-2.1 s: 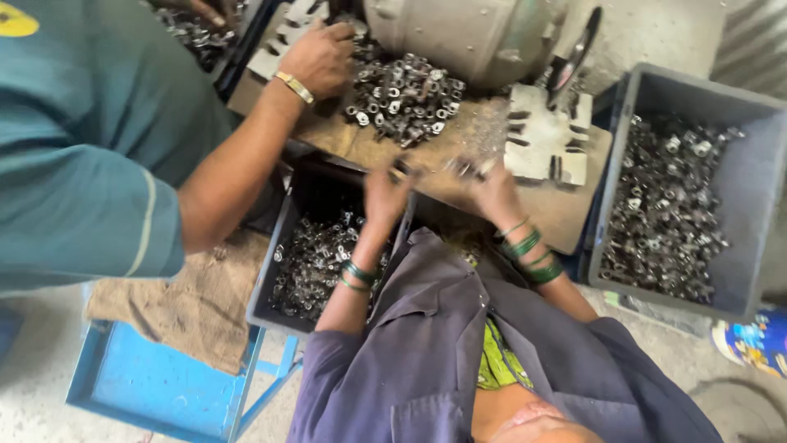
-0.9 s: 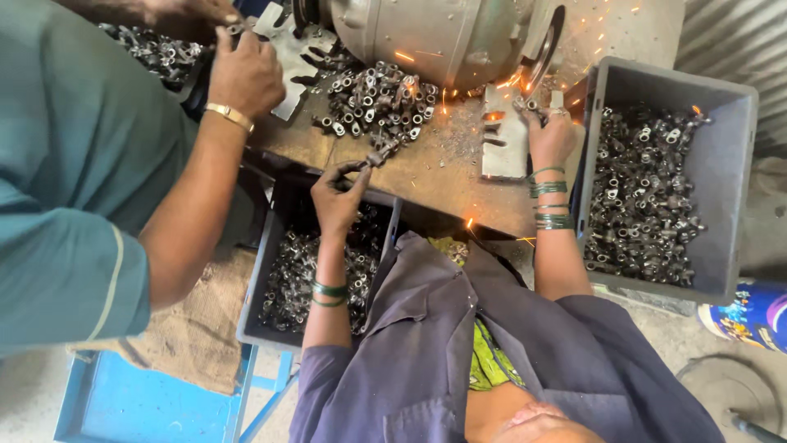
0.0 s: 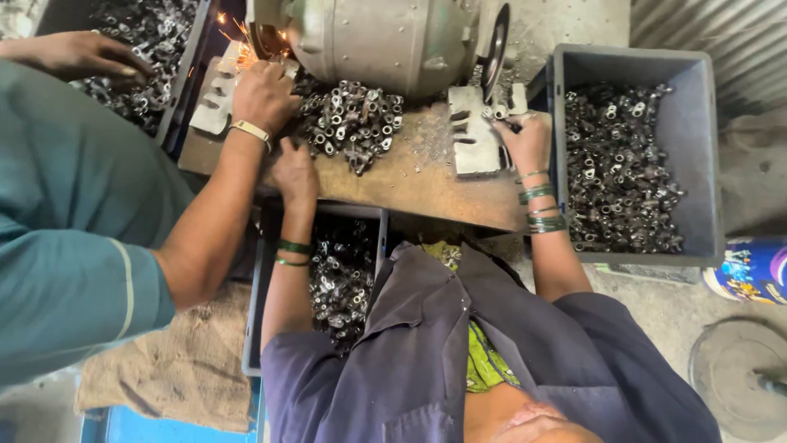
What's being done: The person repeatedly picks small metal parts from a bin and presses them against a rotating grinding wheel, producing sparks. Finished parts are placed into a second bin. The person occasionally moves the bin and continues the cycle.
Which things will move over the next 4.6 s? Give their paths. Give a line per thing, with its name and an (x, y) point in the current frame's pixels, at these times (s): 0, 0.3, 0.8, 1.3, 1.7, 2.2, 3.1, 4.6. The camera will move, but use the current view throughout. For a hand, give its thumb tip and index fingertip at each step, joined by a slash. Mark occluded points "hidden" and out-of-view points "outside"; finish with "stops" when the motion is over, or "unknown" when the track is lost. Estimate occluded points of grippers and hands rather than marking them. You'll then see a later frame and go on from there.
small metal rocker arm: (499, 113) (495, 106) (461, 135) hidden hidden hidden hidden hidden
small metal rocker arm: hidden (296, 160) (348, 182) (488, 132) (505, 118) (495, 111) hidden hidden
small metal rocker arm: hidden hidden hidden hidden (356, 169) (380, 182) (469, 141) hidden
left hand: (302, 151)/(303, 144) (298, 166)/(293, 148) (343, 189)/(340, 181) (375, 172)/(368, 151) (363, 176)/(355, 154) (382, 191)/(376, 174) (374, 180)/(349, 165) (345, 180)/(346, 181)
right hand: (493, 122)/(505, 118) (488, 108)/(503, 108) (442, 145)/(450, 131) (485, 141)/(490, 132) (497, 122)/(507, 121) (493, 121)/(503, 119) (468, 149)/(471, 131) (399, 214)/(403, 177)

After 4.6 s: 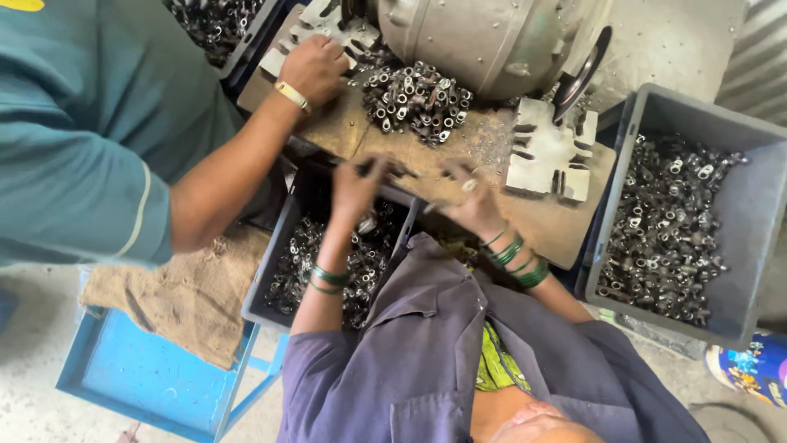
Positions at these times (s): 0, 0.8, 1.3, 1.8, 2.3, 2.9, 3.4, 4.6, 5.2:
small metal rocker arm: (396, 167) (559, 133) (560, 128) (561, 116) (559, 114) (464, 179) hidden hidden hidden
small metal rocker arm: hidden (359, 137) (354, 135) (367, 135) (366, 151) (412, 181) (554, 139) (555, 130) hidden
small metal rocker arm: hidden hidden hidden hidden hidden hidden (396, 159) (412, 178) (545, 153)
left hand: (388, 160)/(389, 161) (374, 136)/(361, 118) (355, 139)/(353, 126) (362, 146)/(356, 131) (358, 163)/(355, 147) (415, 174)/(423, 170) (370, 130)/(390, 142) (415, 180)/(409, 169) (390, 132)/(378, 111)
right hand: (431, 208)/(447, 173) (551, 137)/(566, 138) (552, 130)/(567, 134) (551, 117)/(568, 119) (550, 117)/(561, 113) (462, 188)/(462, 174) (545, 145)/(559, 145) (534, 135)/(550, 140) (536, 159)/(547, 154)

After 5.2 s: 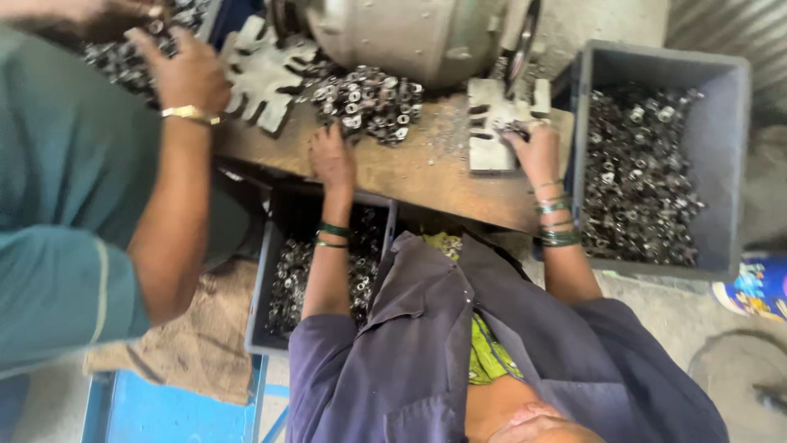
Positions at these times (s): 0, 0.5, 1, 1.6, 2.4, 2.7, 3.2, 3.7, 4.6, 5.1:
small metal rocker arm: (510, 127) (517, 110) (517, 100) (436, 162) hidden hidden hidden hidden hidden hidden
small metal rocker arm: hidden (317, 155) (334, 178) (380, 160) (516, 107) (515, 100) hidden hidden hidden hidden
small metal rocker arm: hidden hidden hidden hidden (348, 161) (351, 156) (381, 173) (528, 138) (513, 128) (521, 126)
small metal rocker arm: hidden hidden hidden hidden hidden hidden hidden hidden (285, 105) (362, 149)
left hand: (354, 138)/(338, 119) (319, 155)/(318, 144) (339, 178)/(334, 166) (392, 161)/(376, 139) (342, 167)/(336, 157) (344, 165)/(336, 155) (374, 177)/(368, 168) (346, 47)/(325, 25) (261, 88)/(274, 75) (356, 126)/(359, 117)
right hand: (503, 134)/(513, 127) (512, 116)/(526, 115) (514, 109)/(528, 105) (438, 167)/(438, 155) (511, 115)/(525, 113) (514, 109)/(528, 108) (414, 178)/(415, 157) (517, 140)/(521, 137) (491, 137)/(506, 134) (510, 129)/(527, 111)

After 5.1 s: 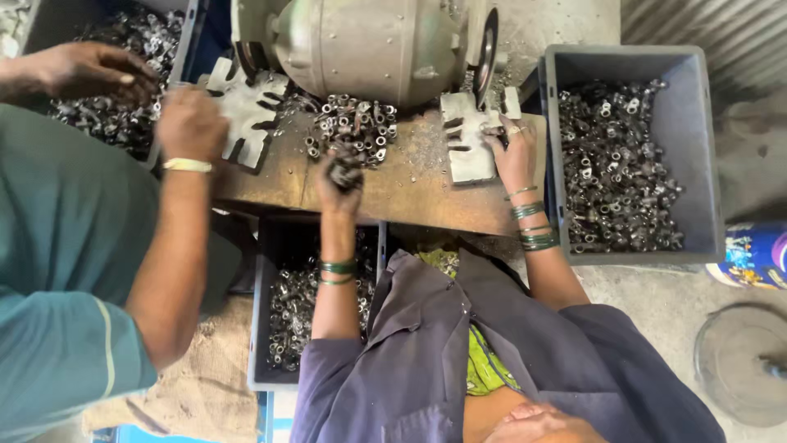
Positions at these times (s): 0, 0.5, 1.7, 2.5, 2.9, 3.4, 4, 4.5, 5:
small metal rocker arm: (344, 172) (376, 220) (399, 178) (438, 128) (535, 131) (499, 128) (496, 116) (481, 116) hidden
small metal rocker arm: hidden hidden hidden hidden hidden (423, 215) (421, 217) (400, 204) (460, 144)
left hand: (336, 150)/(338, 142) (362, 202)/(366, 206) (400, 187)/(386, 161) (326, 87)/(308, 70) (353, 143)/(357, 136) (413, 212)/(417, 204) (413, 214)/(415, 209) (391, 209)/(388, 202) (341, 176)/(329, 148)
right hand: (487, 136)/(501, 117) (480, 127)/(497, 126) (405, 179)/(400, 163) (440, 131)/(429, 116) (525, 138)/(538, 138) (496, 138)/(507, 136) (489, 123)/(503, 120) (474, 122)/(498, 126) (461, 151)/(463, 137)

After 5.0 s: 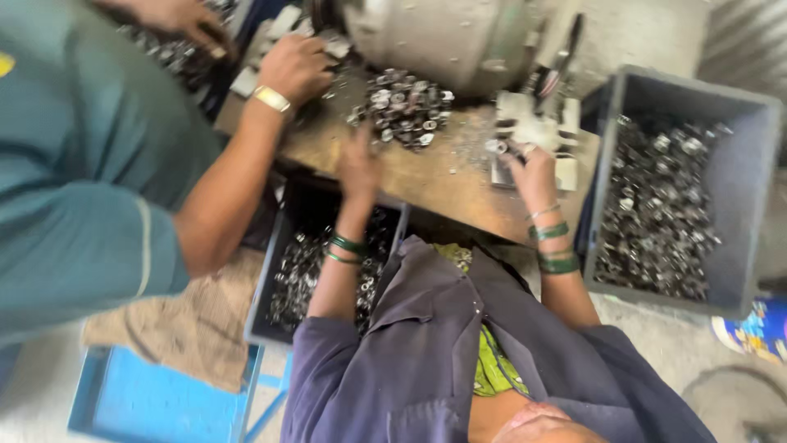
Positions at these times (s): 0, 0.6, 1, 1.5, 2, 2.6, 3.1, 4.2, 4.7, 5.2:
small metal rocker arm: (502, 146) (541, 121) (542, 117) hidden hidden hidden hidden hidden hidden hidden
small metal rocker arm: hidden (340, 129) (376, 154) (414, 171) (540, 129) (540, 118) hidden hidden hidden hidden
small metal rocker arm: hidden hidden hidden (389, 177) (425, 208) (441, 212) (431, 200) (538, 119) hidden hidden
small metal rocker arm: hidden hidden hidden hidden hidden hidden hidden (357, 142) (431, 195) (541, 131)
left hand: (375, 153)/(370, 122) (342, 131)/(336, 124) (362, 149)/(367, 152) (407, 168)/(412, 171) (428, 180)/(434, 182) (436, 206)/(437, 184) (441, 221)/(426, 208) (359, 149)/(358, 131) (423, 191)/(420, 184) (362, 127)/(360, 100)
right hand: (502, 153)/(507, 140) (539, 129)/(551, 129) (539, 124)/(553, 124) (446, 187)/(455, 162) (534, 144)/(545, 145) (539, 126)/(554, 126) (439, 204)/(436, 187) (532, 126)/(547, 123) (434, 205)/(443, 183) (533, 139)/(546, 140)

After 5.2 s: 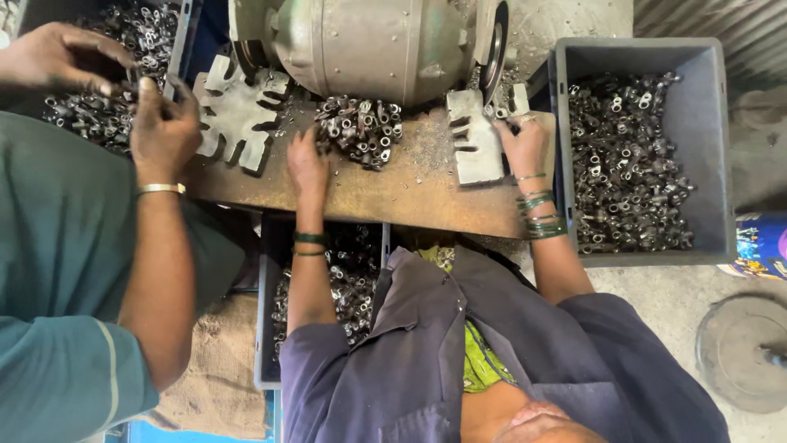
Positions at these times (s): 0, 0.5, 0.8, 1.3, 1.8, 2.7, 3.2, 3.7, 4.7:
small metal rocker arm: hidden (318, 181) (340, 179) (402, 200) (499, 109) (498, 102) hidden hidden hidden
small metal rocker arm: hidden hidden hidden hidden (362, 179) (332, 191) (422, 187) (509, 117) (513, 91)
small metal rocker arm: hidden hidden hidden hidden hidden hidden hidden (335, 117) (336, 133)
left hand: (325, 150)/(316, 124) (308, 167)/(307, 165) (342, 183)/(336, 168) (397, 199)/(390, 186) (353, 195)/(356, 171) (341, 199)/(330, 182) (415, 193)/(406, 167) (346, 106)/(328, 101) (341, 129)/(334, 116)
right hand: (494, 124)/(507, 122) (494, 114)/(508, 109) (496, 110)/(509, 106) (410, 212)/(411, 192) (494, 119)/(506, 117) (499, 112)/(512, 108) (425, 194)/(429, 174) (508, 129)/(521, 125) (515, 100)/(528, 96)

